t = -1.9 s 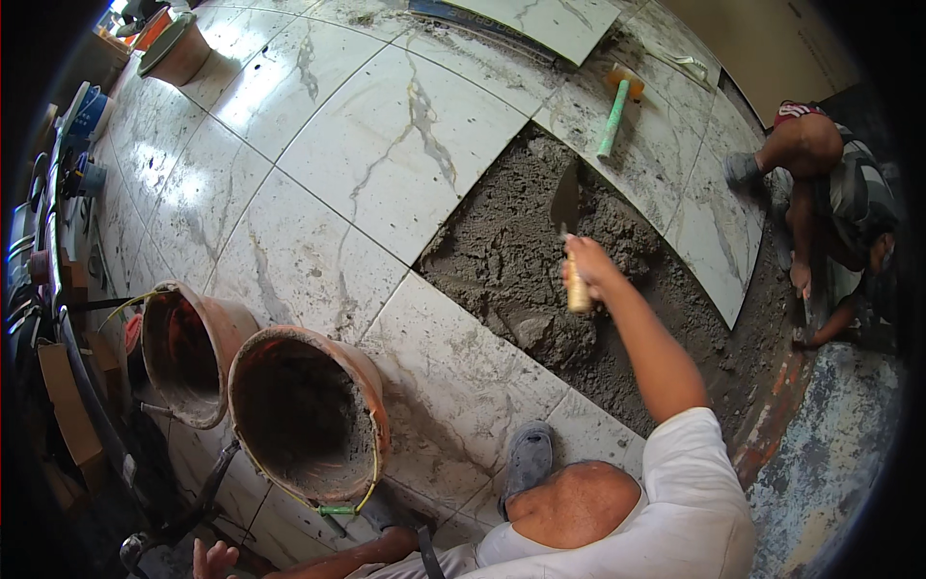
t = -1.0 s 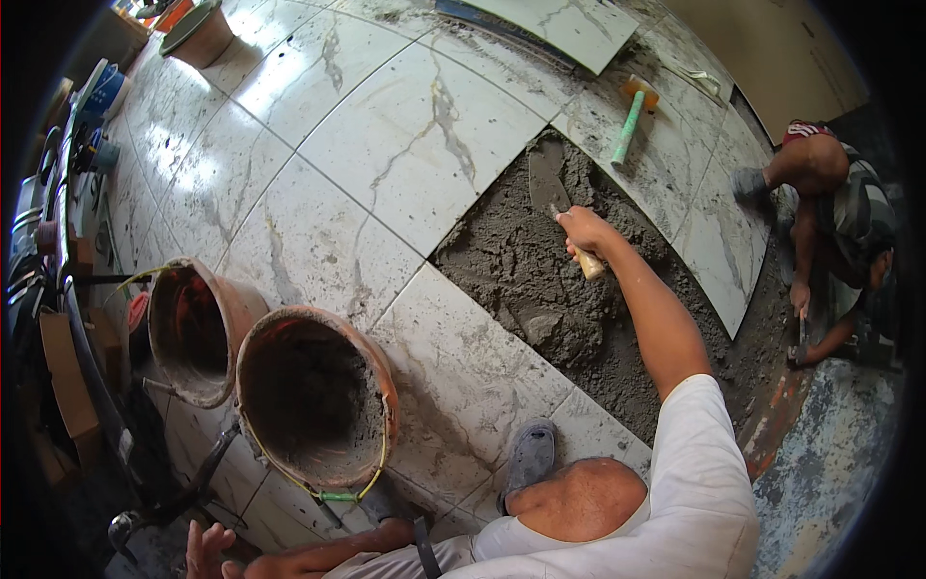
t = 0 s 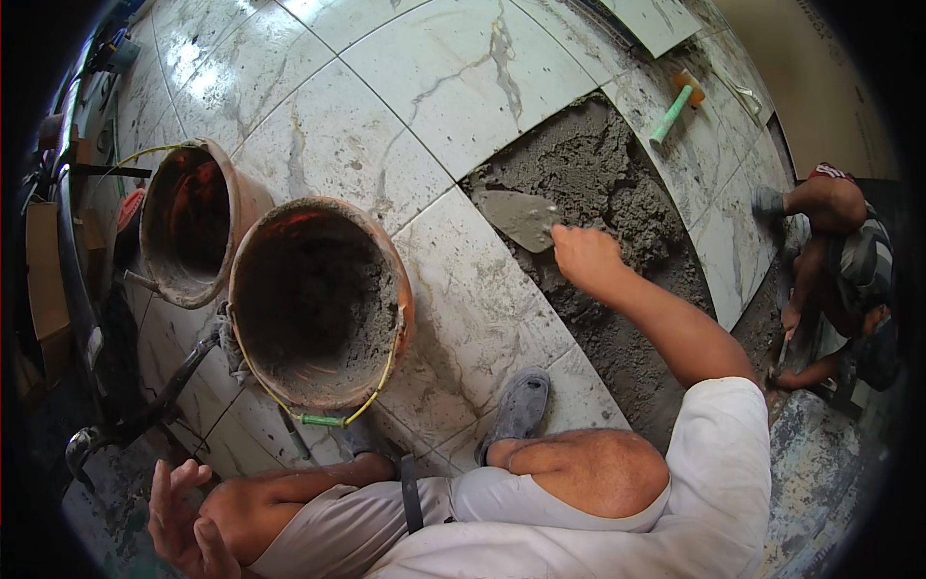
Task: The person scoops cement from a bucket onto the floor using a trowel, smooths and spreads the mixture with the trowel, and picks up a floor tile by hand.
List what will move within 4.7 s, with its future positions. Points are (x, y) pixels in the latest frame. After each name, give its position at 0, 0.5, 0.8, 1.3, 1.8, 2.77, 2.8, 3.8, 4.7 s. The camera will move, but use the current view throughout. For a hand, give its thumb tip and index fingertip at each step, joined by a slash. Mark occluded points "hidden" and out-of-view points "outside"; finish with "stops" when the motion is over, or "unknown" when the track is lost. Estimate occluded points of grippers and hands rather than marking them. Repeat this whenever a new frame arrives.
trowel with wooden handle: (538, 227) (603, 331) (588, 270) (596, 340) (607, 339) (537, 244) (547, 248) (648, 199) (664, 245)
left hand: (196, 521)/(160, 462) (193, 495)/(157, 423) (194, 486)/(165, 423) (195, 477)/(165, 415) (197, 477)/(167, 413) (207, 447)/(176, 388) (206, 445)/(181, 391) (199, 458)/(172, 405) (194, 443)/(171, 394)
right hand: (564, 245)/(566, 246) (621, 355)/(630, 351) (604, 300)/(612, 298) (604, 370)/(612, 369) (619, 369)/(627, 367) (543, 268)/(545, 267) (555, 278)/(559, 276) (655, 231)/(655, 226) (668, 282)/(670, 275)

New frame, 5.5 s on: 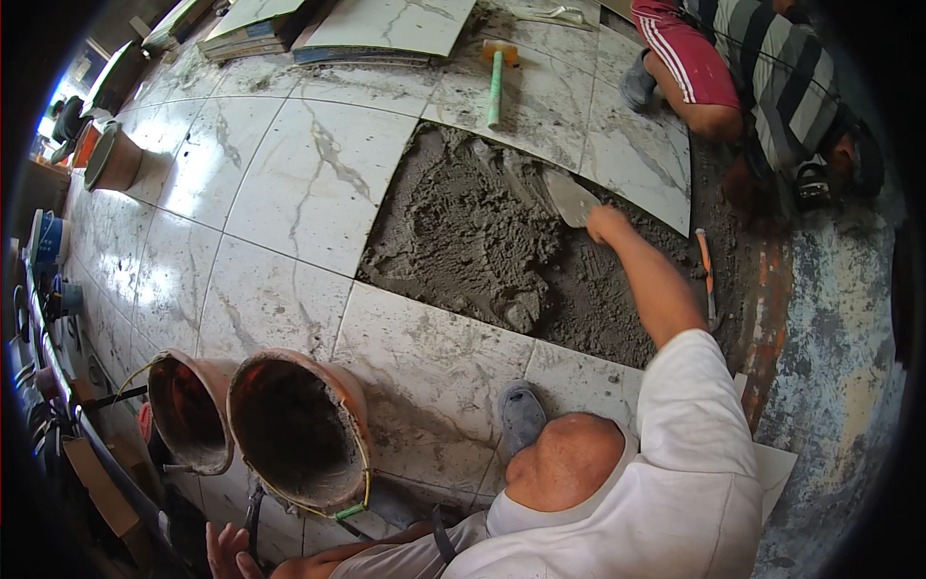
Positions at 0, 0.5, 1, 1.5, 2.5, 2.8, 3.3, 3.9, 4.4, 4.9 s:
trowel with wooden handle: (582, 207) (517, 204) (451, 170) (433, 166) (417, 276) (419, 268) (418, 266) (512, 307) (441, 286) (465, 270)
left hand: (236, 553)/(212, 528) (234, 536)/(211, 510) (232, 548)/(210, 521) (239, 556)/(212, 530) (244, 566)/(214, 537) (246, 572)/(216, 542) outside/(221, 550) (250, 576)/(212, 542) (236, 552)/(211, 522) (238, 550)/(213, 522)
right hand: (604, 238)/(603, 226) (507, 211)/(505, 224) (437, 184)/(436, 198) (435, 182)/(437, 194) (457, 292)/(463, 295) (467, 287)/(463, 285) (451, 267)/(459, 270) (550, 320)/(549, 307) (439, 317)/(450, 310) (500, 290)/(502, 278)

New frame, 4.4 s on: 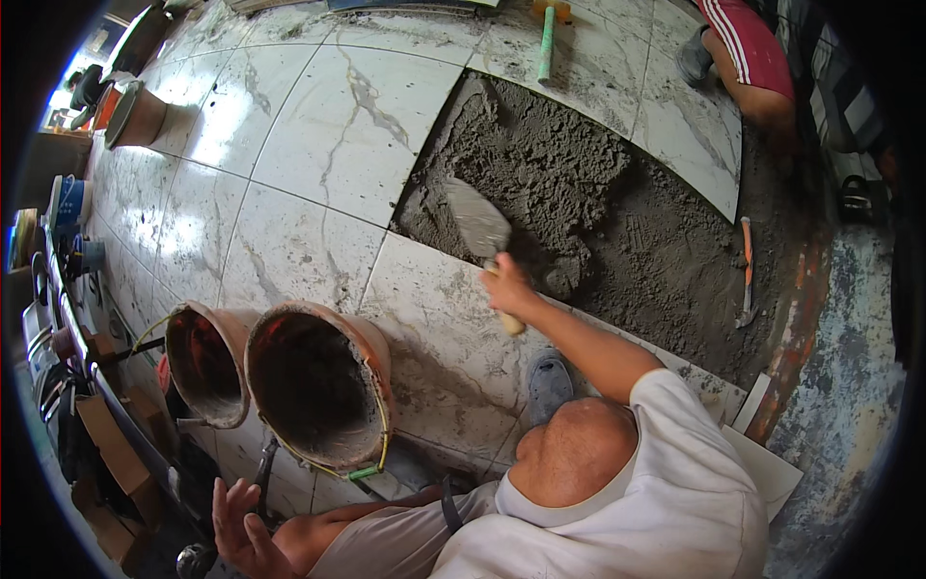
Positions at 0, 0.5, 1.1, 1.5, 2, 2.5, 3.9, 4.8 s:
trowel with wooden handle: (486, 242) (513, 228) (514, 116) (509, 130) (483, 202) (462, 230) (513, 259) (481, 107)
left hand: (244, 516)/(221, 482) (247, 512)/(223, 483) (257, 518)/(229, 490) (255, 511)/(227, 483) (254, 514)/(228, 483) (259, 529)/(230, 500) (249, 520)/(223, 487) (258, 523)/(228, 493)
right hand: (481, 274)/(493, 267) (548, 253)/(551, 240) (537, 137)/(549, 138) (522, 134)/(523, 153) (499, 211)/(509, 226) (488, 244)/(504, 239) (531, 291)/(543, 286) (465, 114)/(462, 129)

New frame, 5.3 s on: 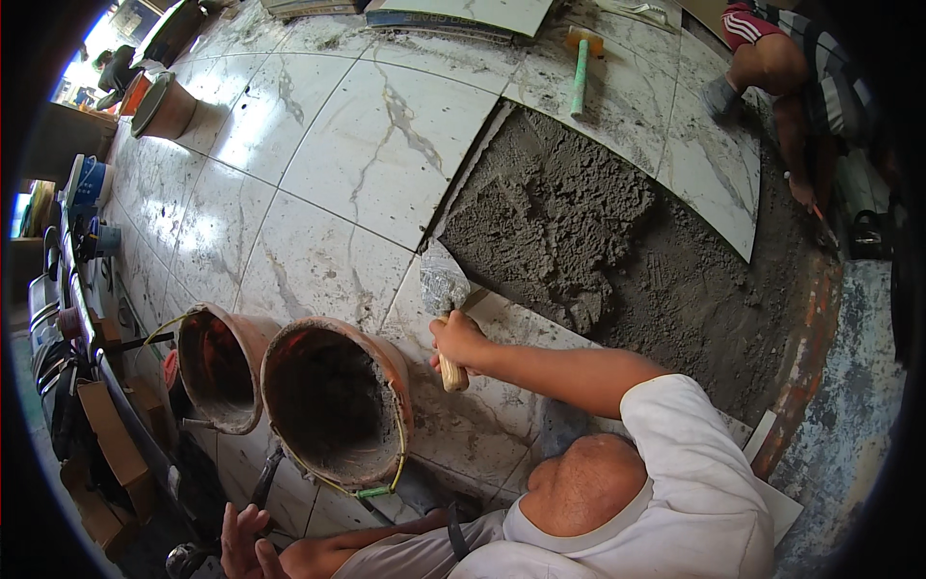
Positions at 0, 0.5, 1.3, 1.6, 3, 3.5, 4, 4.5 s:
trowel with wooden handle: (446, 297) (490, 156) (508, 207) (606, 243) (634, 243) (624, 289) (461, 348) (465, 407)
orange bucket with green handle grip: (336, 404) (336, 404) (336, 404) (336, 404) (336, 404) (336, 404) (339, 407) (366, 422)
left hand: (260, 539)/(230, 507) (262, 535)/(236, 505) (270, 517)/(245, 481) (261, 509)/(238, 476) (268, 525)/(241, 491) (253, 496)/(237, 461) (316, 439)/(305, 407) (366, 439)/(337, 396)
right hand: (430, 322)/(438, 331) (464, 175)/(465, 182) (485, 230)/(496, 233) (585, 265)/(589, 269) (627, 260)/(626, 270) (621, 310)/(617, 318) (543, 386)/(546, 356) (489, 433)/(503, 412)

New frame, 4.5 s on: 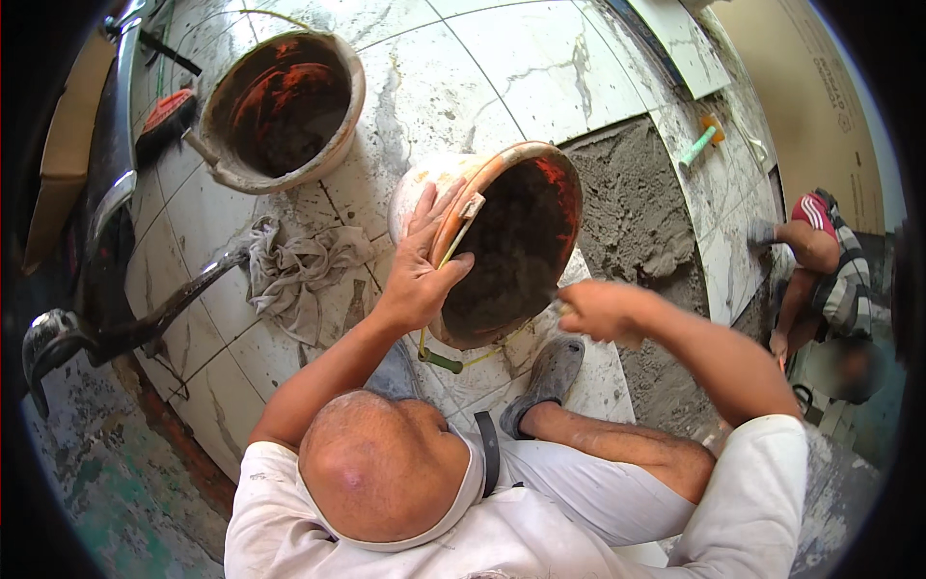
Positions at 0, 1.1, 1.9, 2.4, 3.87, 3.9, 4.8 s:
trowel with wooden handle: (544, 294) (626, 324) (612, 304) (593, 266) (652, 245) (650, 237) (619, 188)
orange bucket with green handle grip: (492, 243) (452, 209) (409, 210) (422, 210) stops
left hand: (468, 264)/(471, 201) (344, 201)/(345, 176) (357, 343)/(354, 337) (436, 362)/(439, 346) (425, 362)/(427, 340) (424, 361)/(426, 339) unknown
right hand: (562, 326)/(573, 316) (608, 326)/(614, 334) (602, 316)/(590, 327) (587, 283)/(576, 293) (646, 247)/(636, 253) (640, 236)/(629, 242) (617, 207)/(613, 217)

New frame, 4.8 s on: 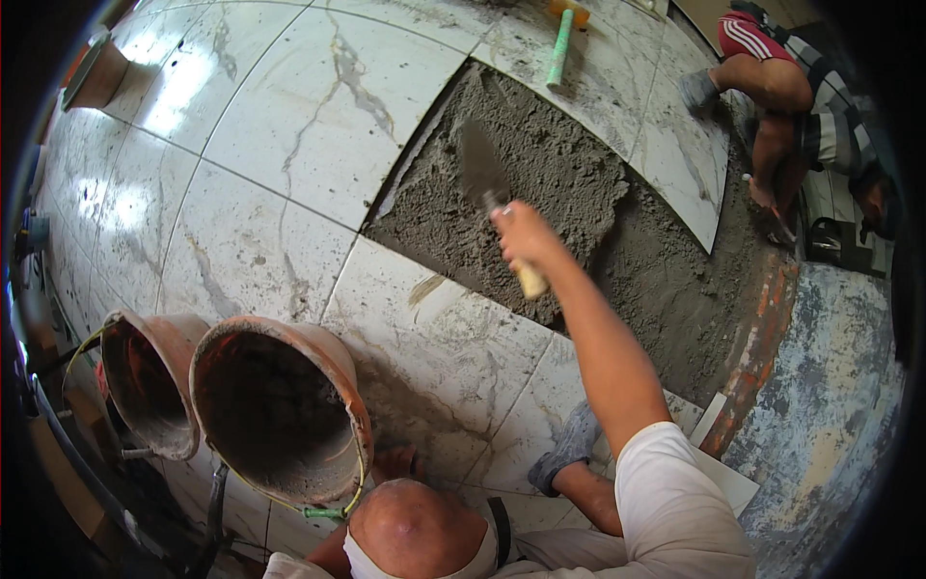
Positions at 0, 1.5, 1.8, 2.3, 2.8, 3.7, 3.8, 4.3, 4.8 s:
trowel with wooden handle: (488, 185) (524, 111) (523, 113) (536, 110) (567, 155) (633, 198) (642, 209) (643, 251) (601, 319)
right hand: (497, 213)/(503, 221) (540, 124)/(547, 126) (538, 126)/(546, 141) (554, 129)/(565, 126) (570, 177)/(582, 174) (645, 213)/(651, 228) (655, 225)/(661, 240) (655, 268)/(660, 280) (622, 336)/(630, 334)

